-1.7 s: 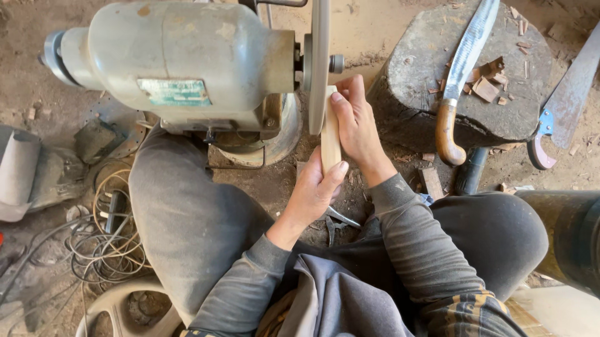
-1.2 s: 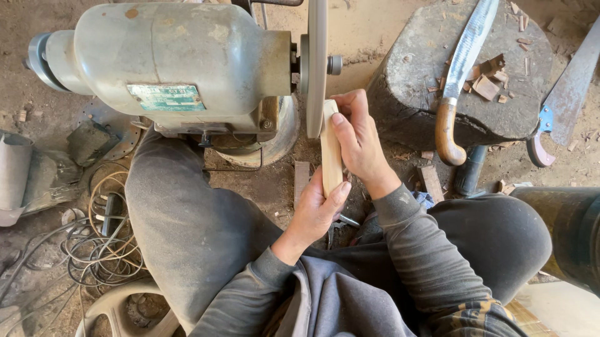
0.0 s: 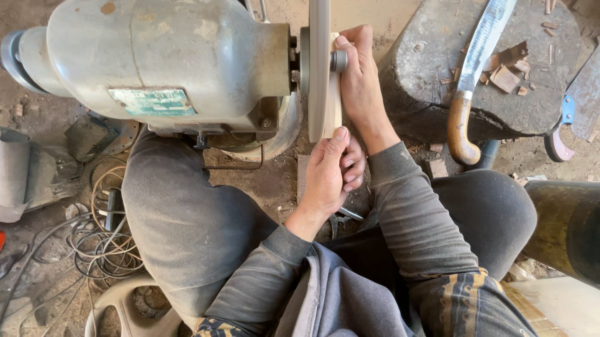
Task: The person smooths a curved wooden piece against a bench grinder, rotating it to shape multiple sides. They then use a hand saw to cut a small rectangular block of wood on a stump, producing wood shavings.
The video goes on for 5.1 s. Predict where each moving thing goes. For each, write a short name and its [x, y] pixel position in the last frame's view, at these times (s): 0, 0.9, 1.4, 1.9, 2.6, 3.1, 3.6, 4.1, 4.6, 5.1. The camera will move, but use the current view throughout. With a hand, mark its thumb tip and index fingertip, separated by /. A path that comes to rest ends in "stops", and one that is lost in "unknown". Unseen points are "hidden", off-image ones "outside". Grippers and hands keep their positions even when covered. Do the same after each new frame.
curved pale wooden handle: [333, 94] [329, 127] [332, 90] [324, 145] [348, 168] [342, 151] [327, 127] [329, 91] [328, 91] [328, 134]
left hand: [341, 130]/[347, 154] [335, 165]/[342, 181] [335, 127]/[340, 151] [333, 188]/[336, 207] [331, 206]/[346, 197] [354, 200]/[348, 188] [335, 160]/[344, 182] [337, 125]/[347, 166] [334, 128]/[345, 168] [337, 168]/[346, 206]
right hand: [346, 43]/[341, 45] [342, 80]/[337, 73] [345, 40]/[334, 39] [336, 104]/[326, 97] [374, 150]/[362, 110] [366, 113]/[355, 98] [343, 80]/[328, 71] [348, 44]/[328, 39] [345, 45]/[326, 41] [346, 86]/[333, 80]

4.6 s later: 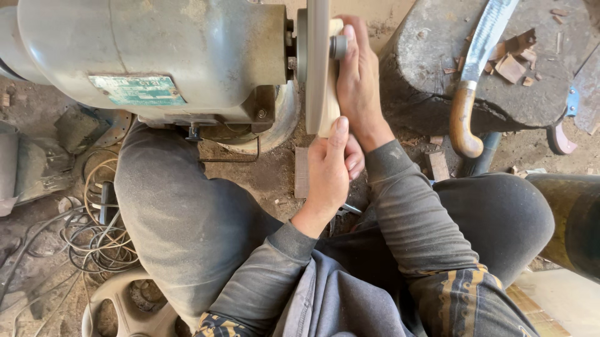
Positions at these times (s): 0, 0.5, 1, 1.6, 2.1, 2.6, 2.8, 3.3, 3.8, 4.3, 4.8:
curved pale wooden handle: [332, 82] [330, 128] [332, 73] [326, 107] [350, 148] [357, 145] [378, 159] [363, 121] [357, 111] [357, 107] [346, 112]
left hand: [337, 122]/[347, 165] [339, 165]/[346, 205] [337, 111]/[345, 150] [336, 146]/[343, 184] [321, 158]/[322, 146] [367, 190]/[364, 164] [377, 206]/[372, 172] [363, 171]/[355, 148] [359, 162]/[341, 133] [358, 163]/[344, 126] [364, 154]/[339, 133]
right hand: [352, 32]/[331, 27] [352, 78]/[338, 71] [352, 24]/[334, 19] [344, 61]/[330, 58] [398, 147]/[383, 130] [414, 172]/[398, 149] [401, 144]/[388, 116] [382, 95]/[373, 73] [375, 81]/[356, 59] [369, 76]/[349, 58] [361, 80]/[357, 58]

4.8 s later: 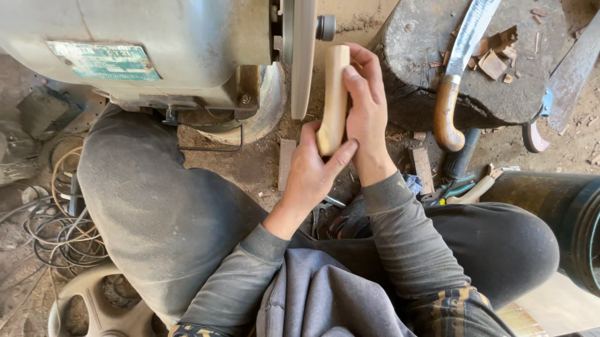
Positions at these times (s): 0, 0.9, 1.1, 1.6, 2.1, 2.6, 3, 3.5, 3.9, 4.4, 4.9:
curved pale wooden handle: [335, 101] [320, 83] [317, 96] [355, 137] [337, 110] [323, 83] [318, 87] [345, 138] [358, 146] [342, 92] [327, 86]
left hand: [352, 144]/[327, 124] [326, 112]/[328, 111] [326, 138]/[327, 124] [346, 180]/[322, 150] [346, 155]/[330, 138] [335, 109]/[337, 117] [330, 121]/[331, 112] [332, 182]/[316, 150] [350, 189]/[322, 156] [342, 134]/[329, 127] [326, 105]/[329, 114]
right hand: [351, 68]/[346, 46] [332, 36]/[331, 22] [328, 58]/[334, 35] [383, 122]/[376, 85] [349, 77]/[351, 56] [338, 38]/[338, 31] [328, 38]/[328, 24] [361, 137]/[366, 94] [384, 130]/[376, 85] [356, 66]/[362, 35] [342, 35]/[344, 13]

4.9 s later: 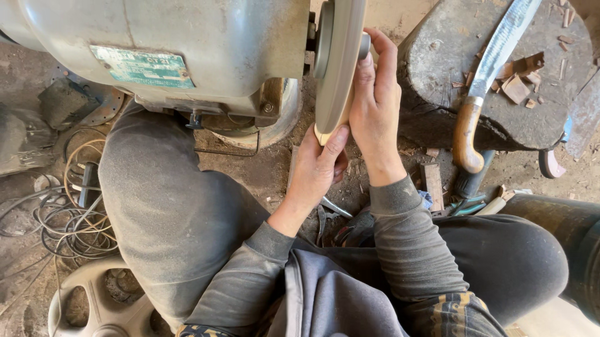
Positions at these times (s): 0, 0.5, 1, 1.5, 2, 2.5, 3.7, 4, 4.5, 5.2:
curved pale wooden handle: [345, 108] [330, 146] [349, 181] [348, 153] [357, 104] [340, 118] [345, 117] [334, 147] [362, 230] [367, 259]
left hand: [343, 129]/[344, 135] [334, 179]/[333, 171] [335, 217]/[309, 187] [330, 189]/[317, 168] [341, 142]/[335, 131] [323, 147]/[325, 139] [350, 140]/[344, 138] [338, 181]/[336, 172] [342, 267]/[323, 236] [340, 299]/[364, 272]
right hand: [365, 58]/[367, 34] [348, 119]/[357, 89] [377, 166]/[380, 129] [377, 133]/[384, 97] [378, 82]/[387, 54] [349, 85]/[365, 54] [367, 70]/[368, 47] [351, 114]/[361, 84] [373, 219]/[371, 230] [417, 260]/[412, 200]

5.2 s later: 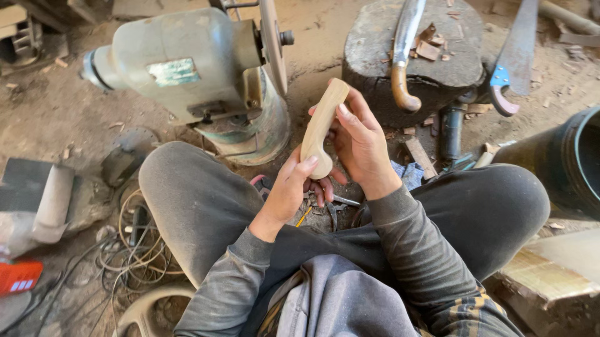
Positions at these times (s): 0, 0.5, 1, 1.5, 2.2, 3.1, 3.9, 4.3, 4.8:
curved pale wooden handle: [320, 126] [340, 76] [315, 64] [308, 60] [312, 111] [317, 71] [309, 86] [312, 123] [322, 87]
left hand: [311, 155]/[326, 145] [348, 114]/[344, 115] [326, 91]/[330, 95] [319, 83]/[321, 102] [330, 135]/[333, 146] [324, 96]/[326, 103] [315, 109]/[321, 124] [313, 142]/[324, 159] [331, 113]/[319, 122]
right hand: [342, 107]/[333, 83] [358, 49]/[366, 26] [328, 38]/[325, 21] [316, 31]/[314, 19] [311, 84]/[308, 73] [325, 50]/[327, 33] [310, 63]/[313, 44] [312, 101]/[311, 81] [332, 73]/[333, 48]

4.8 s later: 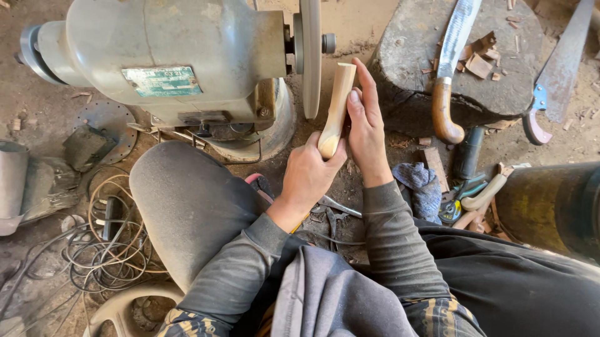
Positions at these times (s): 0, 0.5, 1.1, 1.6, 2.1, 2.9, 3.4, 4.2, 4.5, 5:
curved pale wooden handle: [337, 109] [327, 94] [324, 100] [344, 104] [336, 87] [330, 96] [336, 93] [372, 157] [375, 163] [374, 128]
left hand: [344, 143]/[328, 147] [338, 122]/[326, 125] [316, 129]/[325, 147] [342, 138]/[340, 143] [338, 123]/[340, 125] [328, 125]/[330, 130] [335, 122]/[336, 138] [362, 193]/[359, 186] [372, 203]/[366, 210] [377, 157]/[357, 139]
right hand: [352, 95]/[357, 63] [337, 79]/[339, 52] [331, 86]/[338, 63] [360, 77]/[358, 51] [352, 61]/[348, 34] [344, 61]/[343, 39] [350, 62]/[348, 40] [356, 155]/[359, 146] [358, 150]/[368, 155] [402, 114]/[375, 104]

